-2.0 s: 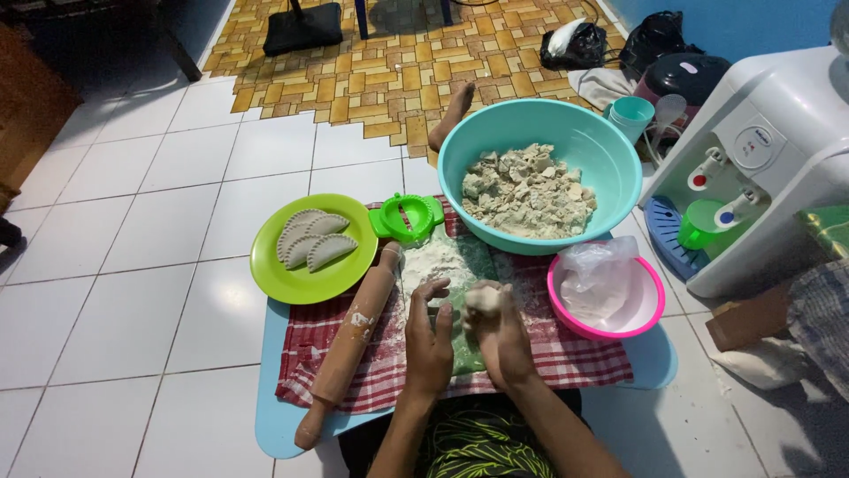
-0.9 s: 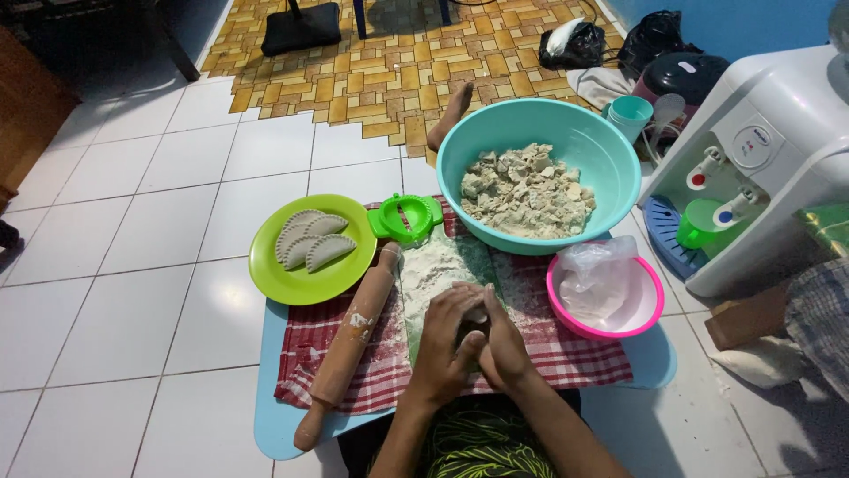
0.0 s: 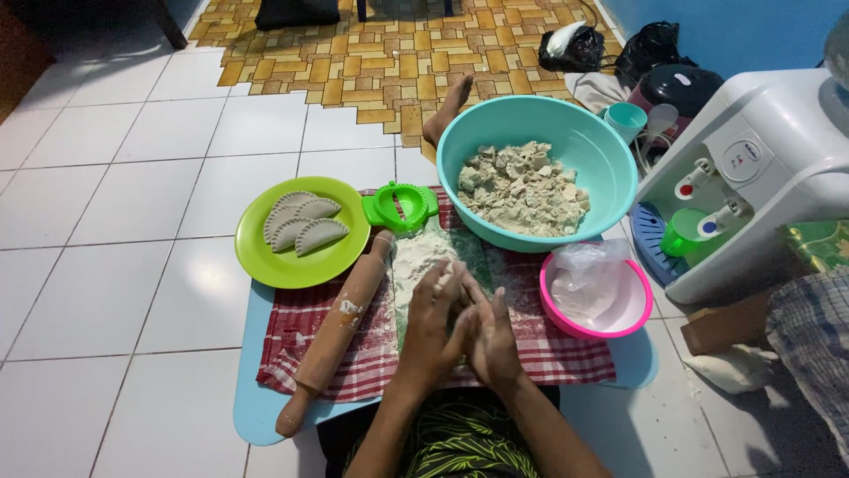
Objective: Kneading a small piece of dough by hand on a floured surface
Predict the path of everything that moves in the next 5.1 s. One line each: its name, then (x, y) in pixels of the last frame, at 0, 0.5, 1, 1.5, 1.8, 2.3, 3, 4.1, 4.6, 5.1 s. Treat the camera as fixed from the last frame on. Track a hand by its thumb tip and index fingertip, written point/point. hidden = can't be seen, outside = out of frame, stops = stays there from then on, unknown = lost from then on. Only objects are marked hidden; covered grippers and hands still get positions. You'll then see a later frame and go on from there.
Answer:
small ball of dough: (448, 280) (425, 287) (422, 294) (422, 293) (424, 294) (422, 294) (428, 294) (442, 298) (469, 305) (482, 305)
left hand: (474, 312)/(463, 264) (438, 295)/(426, 268) (432, 292)/(431, 288) (434, 289)/(433, 284) (437, 289)/(435, 287) (436, 290)/(435, 286) (440, 289)/(440, 287) (439, 294)/(449, 262) (489, 324)/(468, 296) (490, 328)/(461, 280)
right hand: (507, 290)/(454, 265) (478, 282)/(460, 266) (525, 253)/(468, 241) (539, 329)/(492, 316) (579, 403)/(530, 386) (592, 435)/(537, 420) (576, 245)/(445, 230) (460, 305)/(456, 297) (485, 289)/(462, 276) (479, 294)/(477, 280)

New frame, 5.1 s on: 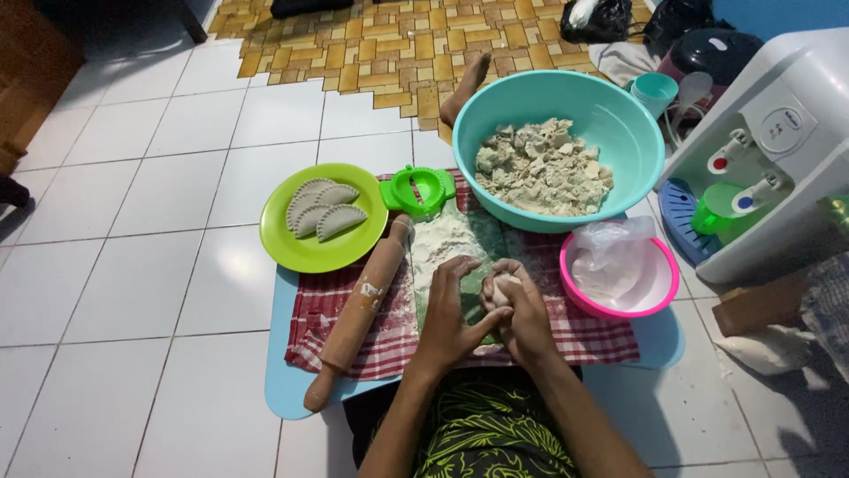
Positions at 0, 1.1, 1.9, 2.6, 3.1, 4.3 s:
small ball of dough: (503, 289) (511, 306) (511, 316) (510, 311) (479, 272) (478, 286)
left hand: (511, 312)/(480, 265) (473, 284)/(478, 263) (469, 284)/(478, 259) (473, 286)/(479, 260) (492, 290)/(475, 249) (484, 292)/(490, 265)
right hand: (499, 279)/(497, 265) (529, 267)/(514, 314) (521, 271)/(496, 311) (504, 280)/(512, 318) (524, 270)/(477, 251) (484, 283)/(478, 285)

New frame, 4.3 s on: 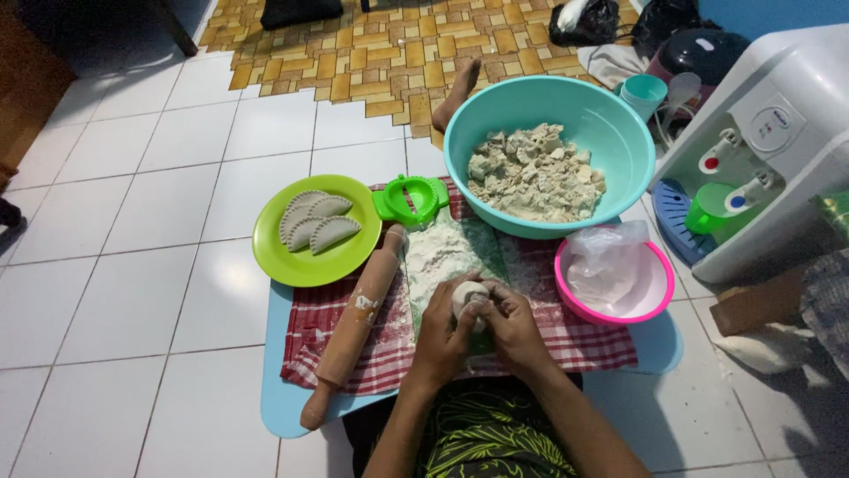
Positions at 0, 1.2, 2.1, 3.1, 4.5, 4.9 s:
left hand: (475, 304)/(481, 276) (473, 314)/(467, 261) (480, 310)/(470, 272) (480, 316)/(484, 281) (468, 298)/(478, 268) (470, 297)/(482, 283)
right hand: (476, 294)/(470, 295) (468, 302)/(459, 298) (491, 286)/(476, 272) (478, 294)/(471, 294) (478, 297)/(480, 285) (481, 291)/(487, 282)

